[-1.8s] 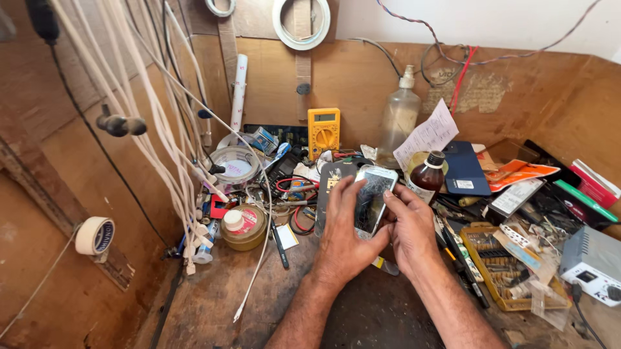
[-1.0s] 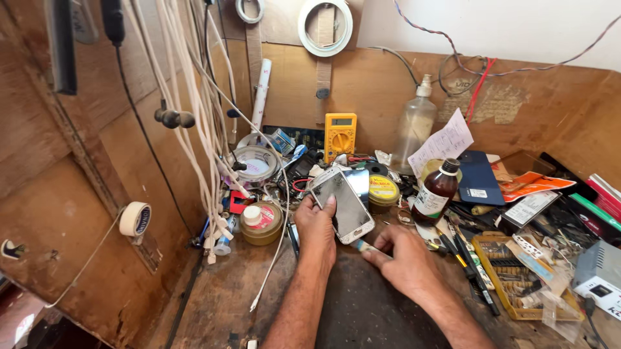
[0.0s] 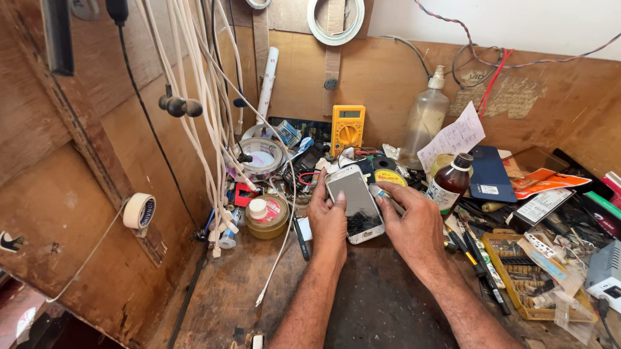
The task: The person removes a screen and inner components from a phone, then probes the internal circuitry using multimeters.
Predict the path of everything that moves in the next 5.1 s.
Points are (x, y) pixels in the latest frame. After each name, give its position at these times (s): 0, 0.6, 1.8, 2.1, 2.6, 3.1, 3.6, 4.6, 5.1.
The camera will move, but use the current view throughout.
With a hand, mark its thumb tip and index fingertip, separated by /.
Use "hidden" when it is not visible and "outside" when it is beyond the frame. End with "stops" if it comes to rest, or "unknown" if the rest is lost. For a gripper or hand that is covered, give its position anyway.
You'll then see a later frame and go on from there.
white phone with cracked screen: (355, 204) (355, 205) (356, 203) (367, 197) (371, 195) (351, 205) (354, 218) (356, 222) (358, 223)
thin metal pry tool with blue tape: (388, 203) (389, 208) (403, 213) (422, 209) (431, 207) (403, 212) (385, 208) (378, 196) (383, 197)
left hand: (344, 196)/(325, 169) (342, 197)/(326, 169) (324, 185)/(336, 176) (310, 177)/(343, 171) (322, 174)/(351, 173) (305, 179)/(355, 174) (318, 183)/(356, 184) (320, 186)/(349, 187) (327, 185)/(366, 190)
right hand: (381, 200)/(381, 184) (381, 205)/(381, 192) (385, 207)/(391, 203) (393, 207)/(394, 214) (401, 202)/(404, 207) (378, 209)/(380, 223) (382, 201)/(382, 194) (372, 189)/(371, 181) (379, 194)/(377, 185)

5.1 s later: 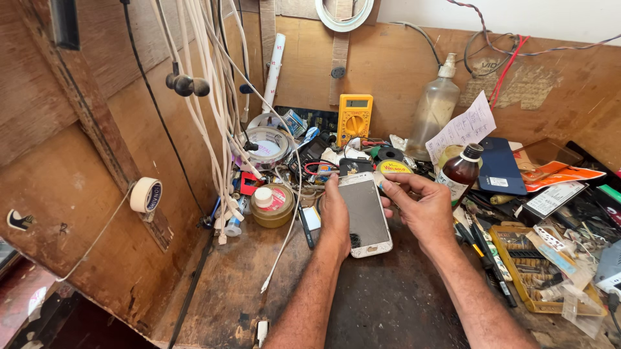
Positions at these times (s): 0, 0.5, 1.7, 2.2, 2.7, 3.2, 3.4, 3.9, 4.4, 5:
white phone with cracked screen: (364, 214) (365, 216) (367, 218) (364, 214) (364, 214) (366, 211) (370, 202) (365, 205) (367, 203) (361, 194)
thin metal pry tool with blue tape: (391, 187) (393, 190) (396, 192) (394, 200) (396, 216) (403, 226) (408, 219) (397, 214) (397, 213) (407, 202)
left hand: (334, 175)/(373, 181) (336, 175)/(378, 182) (341, 175)/(383, 185) (332, 174)/(360, 178) (332, 174)/(353, 177) (339, 167)/(348, 171) (375, 179)/(346, 173) (387, 190)/(374, 177) (386, 189)/(378, 178) (367, 173)/(362, 169)
right hand: (386, 184)/(384, 176) (390, 187)/(387, 179) (393, 188)/(390, 181) (388, 197)/(385, 189) (394, 214)/(391, 204) (397, 216)/(393, 212) (402, 208)/(400, 205) (394, 210)/(393, 205) (394, 210)/(394, 202) (404, 202)/(402, 198)

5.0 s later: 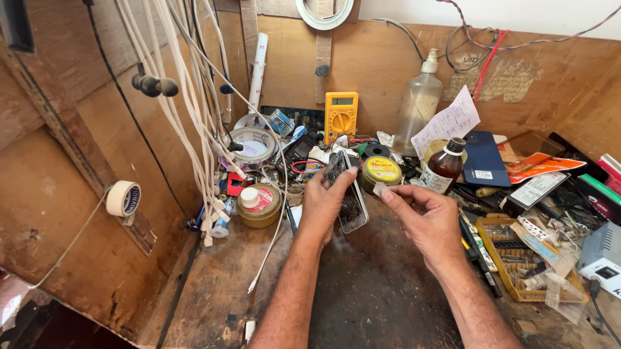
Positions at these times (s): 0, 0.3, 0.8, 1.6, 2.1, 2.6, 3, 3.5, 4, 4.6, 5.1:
thin metal pry tool with blue tape: (390, 198) (394, 196) (389, 202) (385, 208) (386, 212) (386, 219) (387, 218) (386, 220) (385, 219) stops
left hand: (351, 171)/(346, 167) (354, 174)/(316, 162) (354, 174)/(308, 158) (357, 171)/(316, 159) (359, 172)/(316, 158) (356, 172)/(315, 160) (359, 172)/(315, 162) (354, 170)/(307, 161) (352, 173)/(311, 162) stops
right hand: (388, 198)/(385, 194) (387, 196)/(386, 196) (378, 201)/(381, 184) (373, 207)/(373, 190) (377, 215)/(377, 199) (379, 223)/(377, 210) (380, 222)/(378, 212) (377, 221)/(381, 225) (375, 222)/(377, 229) stops

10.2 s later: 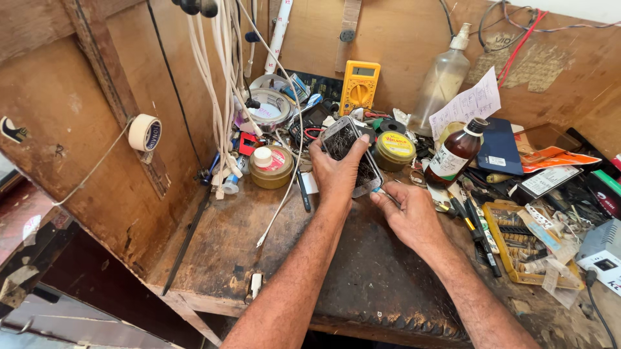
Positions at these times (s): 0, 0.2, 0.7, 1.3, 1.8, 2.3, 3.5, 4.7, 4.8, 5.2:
white phone with cracked screen: (351, 157) (350, 158) (365, 158) (352, 169) stops
left hand: (365, 139)/(328, 134) (364, 140)/(330, 135) (347, 125)/(354, 133) (308, 143)/(356, 136) (307, 141)/(356, 132) stops
right hand: (376, 196)/(382, 200) (373, 196)/(382, 201) (392, 196)/(386, 209) (386, 193)/(381, 213) (382, 194)/(378, 213) (384, 195)/(379, 213) (380, 196)/(379, 215) stops

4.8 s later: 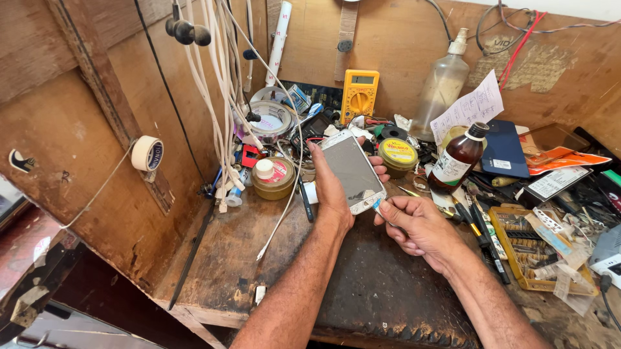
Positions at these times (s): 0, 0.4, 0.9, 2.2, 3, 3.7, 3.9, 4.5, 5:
white phone with cracked screen: (351, 173) (350, 173) (348, 174) (339, 168) (348, 163) (371, 193) stops
thin metal pry tool with blue tape: (384, 212) (383, 211) (381, 210) (397, 206) (409, 193) (431, 194) (429, 196) (427, 195) (425, 192)
left hand: (309, 144)/(363, 138) (307, 147)/(359, 138) (304, 151)/(353, 141) (292, 150)/(341, 137) (321, 135)/(351, 136) (390, 219)/(389, 163) (392, 225)/(383, 172) (389, 222)/(373, 172) (389, 220)/(369, 171)
right hand: (383, 205)/(380, 224) (380, 203)/(379, 224) (378, 204)/(377, 224) (395, 197)/(387, 201) (382, 195)/(383, 201) (395, 204)/(397, 203) stops

